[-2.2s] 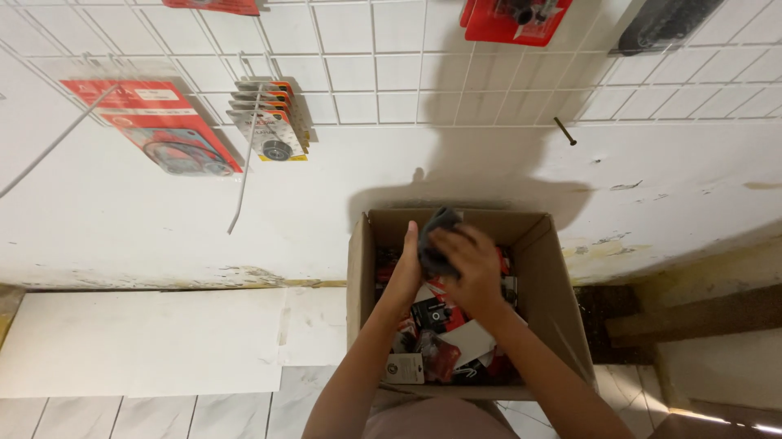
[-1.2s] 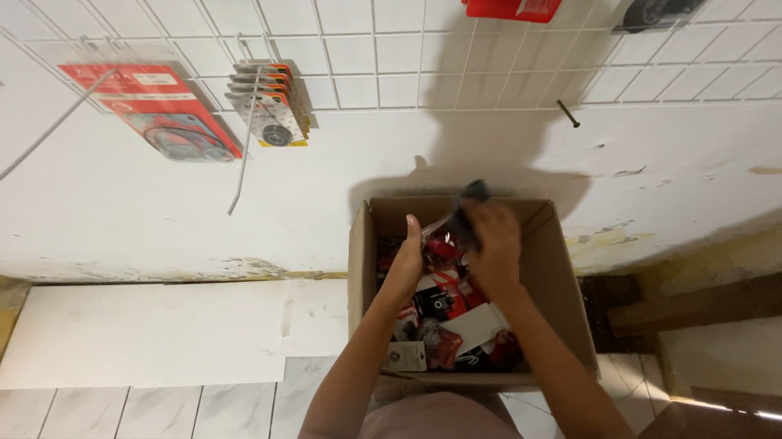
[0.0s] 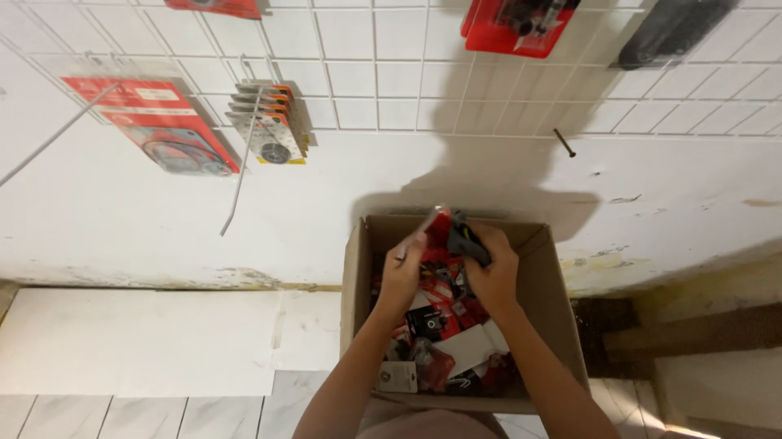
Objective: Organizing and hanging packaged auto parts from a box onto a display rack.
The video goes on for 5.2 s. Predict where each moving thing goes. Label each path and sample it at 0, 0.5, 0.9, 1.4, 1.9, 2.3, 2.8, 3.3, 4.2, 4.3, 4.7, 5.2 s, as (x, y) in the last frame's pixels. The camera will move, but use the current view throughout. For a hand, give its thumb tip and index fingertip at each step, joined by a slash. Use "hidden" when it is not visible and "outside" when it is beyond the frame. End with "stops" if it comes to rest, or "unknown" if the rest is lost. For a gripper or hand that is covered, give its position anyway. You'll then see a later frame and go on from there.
dark gray cloth: (467, 239) (471, 235) (468, 243) (440, 268) (474, 249) (458, 249) (441, 251) (465, 235) (440, 241) (455, 236) (442, 251) (461, 236)
red and clear plastic parts package: (434, 237) (435, 235) (437, 234) (431, 234) (427, 239) (434, 247) (446, 232) (441, 251) (421, 238) (422, 238) (430, 237) (431, 250)
left hand: (420, 242)/(432, 237) (420, 224)/(441, 229) (406, 221)/(428, 221) (395, 233)/(425, 230) (403, 234)/(416, 229) (414, 245)/(426, 237) (425, 249)/(431, 238) (428, 232)/(442, 233) (407, 226)/(426, 227) (401, 220)/(422, 220) (414, 237)/(425, 227) (414, 226)/(432, 235)
right hand: (471, 245)/(468, 227) (476, 247)/(467, 221) (469, 267)/(460, 236) (450, 287)/(435, 255) (473, 267)/(467, 244) (465, 266)/(451, 236) (454, 269)/(437, 241) (467, 264)/(452, 225) (449, 273)/(433, 241) (462, 265)/(442, 228) (457, 271)/(434, 236) (468, 267)/(445, 229)

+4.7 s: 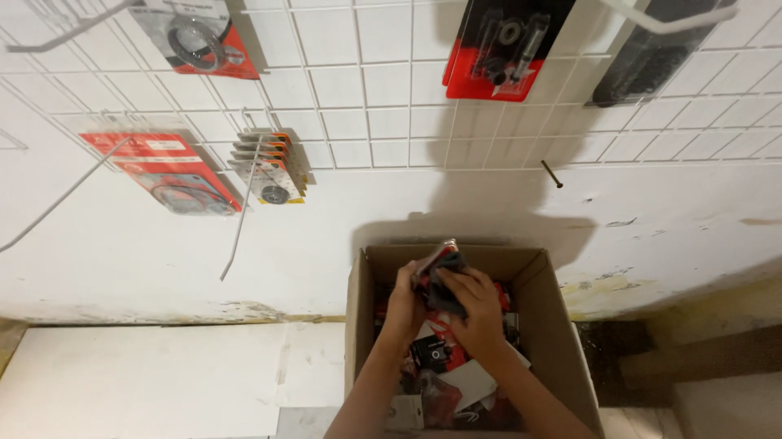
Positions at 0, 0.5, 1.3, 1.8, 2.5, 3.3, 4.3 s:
dark gray cloth: (445, 283) (464, 267) (457, 281) (458, 277) (480, 286) (441, 290) (477, 277)
red and clear plastic parts package: (434, 268) (434, 280) (429, 276) (440, 280) (439, 285) (420, 270) (426, 290)
left hand: (417, 268)/(429, 258) (417, 258)/(435, 265) (415, 259)/(437, 265) (422, 262)/(435, 269) (413, 257)/(432, 267) (399, 254)/(424, 260) (409, 267)/(428, 272)
right hand: (460, 302)/(436, 268) (471, 297)/(448, 260) (463, 306)/(438, 274) (468, 295)/(449, 262) (476, 282)/(478, 265) (456, 307)/(433, 284) (488, 265)/(499, 257)

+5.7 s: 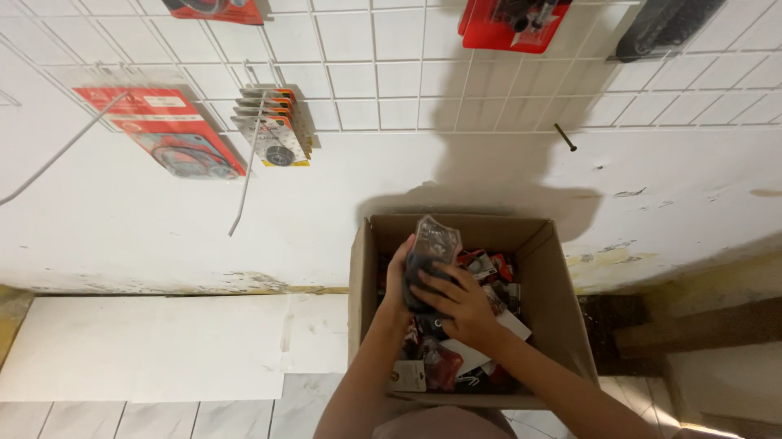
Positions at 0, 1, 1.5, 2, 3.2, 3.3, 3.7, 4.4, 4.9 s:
dark gray cloth: (423, 280) (446, 244) (438, 286) (467, 253) (456, 285) (465, 288) (480, 292) (451, 288) (486, 256)
red and clear plastic parts package: (434, 250) (437, 275) (439, 251) (446, 270) (439, 264) (445, 262) (439, 257) (436, 254) (442, 271)
left hand: (408, 235)/(432, 244) (425, 245)/(442, 256) (418, 238)/(434, 243) (434, 236)/(449, 261) (436, 243)/(440, 241) (448, 246)/(443, 234) (448, 260)/(410, 248) (423, 244)/(423, 245) (422, 251)/(418, 257)
right hand: (448, 308)/(418, 280) (468, 275)/(438, 249) (459, 306)/(430, 285) (486, 273)/(460, 257) (438, 300)/(453, 268) (447, 295)/(467, 272) (482, 282)/(496, 272) (456, 298)/(443, 291) (494, 271)/(476, 250)

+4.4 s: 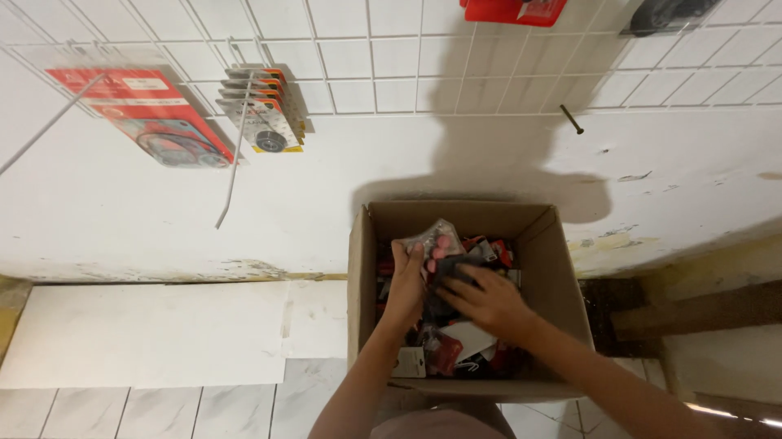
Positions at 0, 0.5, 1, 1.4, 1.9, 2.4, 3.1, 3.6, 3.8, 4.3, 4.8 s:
dark gray cloth: (450, 284) (485, 251) (448, 270) (466, 251) (444, 246) (461, 242) (455, 260) (449, 276) (457, 257) (460, 242) (465, 255)
red and clear plastic parts package: (434, 250) (440, 268) (446, 252) (444, 271) (439, 271) (434, 265) (427, 235) (428, 243) (427, 250) (436, 263) (431, 249)
left hand: (420, 241)/(421, 241) (419, 248)/(415, 254) (425, 237)/(409, 240) (418, 229)/(421, 228) (413, 228)/(416, 229) (404, 226)/(409, 220) (383, 238)/(403, 221) (420, 234)/(405, 233) (423, 242)/(393, 239) (428, 233)/(415, 230) (416, 229)/(401, 226)
right hand: (455, 294)/(441, 288) (493, 267)/(474, 245) (458, 290)/(435, 276) (470, 287)/(455, 253) (461, 278)/(432, 240) (475, 265)/(448, 231) (458, 280)/(436, 267) (459, 295)/(441, 277) (464, 290)/(440, 265) (471, 271)/(447, 236) (472, 273)/(454, 245)

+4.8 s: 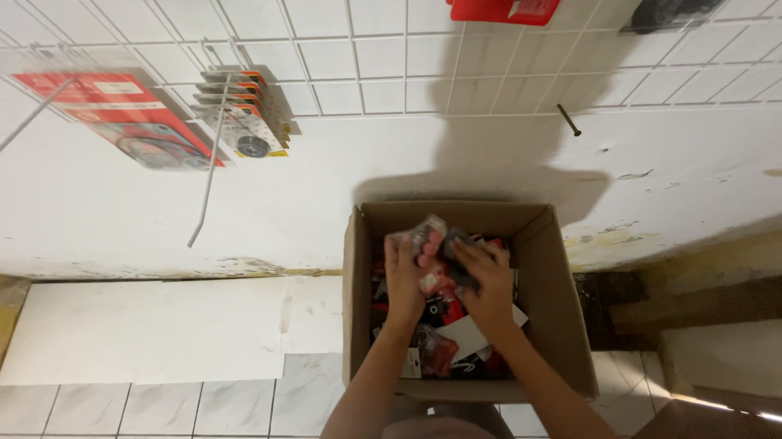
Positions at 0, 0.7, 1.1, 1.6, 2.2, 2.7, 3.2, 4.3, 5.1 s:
dark gray cloth: (461, 259) (479, 289) (467, 305) (455, 265) (445, 248) (470, 233) (445, 275) (462, 247) (471, 238)
red and clear plastic parts package: (425, 254) (424, 260) (451, 256) (424, 250) (431, 239) (448, 255) (472, 244) (437, 243) (429, 246)
left hand: (409, 234)/(394, 229) (391, 240)/(388, 243) (434, 248)/(426, 233) (423, 224)/(426, 214) (465, 230)/(462, 218) (485, 266)/(471, 247) (473, 243)/(472, 228) (451, 236)/(452, 229) (449, 260)/(450, 232)
right hand: (468, 277)/(449, 249) (488, 283)/(492, 260) (454, 283)/(466, 259) (452, 282)/(447, 251) (457, 290)/(438, 256) (476, 255)/(462, 236) (456, 288)/(439, 271) (464, 274)/(454, 249) (471, 253)/(468, 238)

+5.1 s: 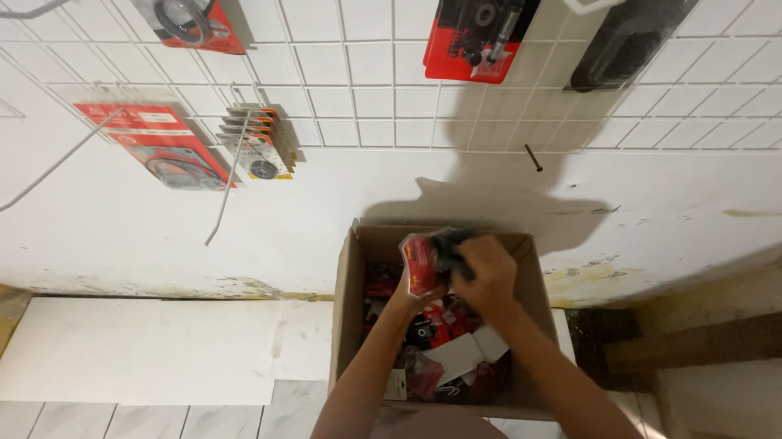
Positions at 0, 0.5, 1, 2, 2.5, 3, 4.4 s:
dark gray cloth: (453, 252) (424, 278) (456, 237) (430, 246) (454, 252) (429, 265) (432, 262)
red and clear plastic parts package: (420, 263) (437, 252) (431, 264) (428, 262) (426, 260) (437, 240) (425, 239)
left hand: (438, 277)/(440, 251) (443, 259)/(446, 241) (448, 272)/(446, 251) (435, 248)/(447, 248) (433, 256)/(437, 247) (416, 223)/(432, 223) (407, 230)/(421, 225)
right hand: (453, 266)/(450, 252) (425, 286)/(425, 276) (451, 250)/(451, 240) (430, 263)/(434, 255) (450, 252)/(451, 245) (426, 280)/(431, 270) (436, 274)/(439, 264)

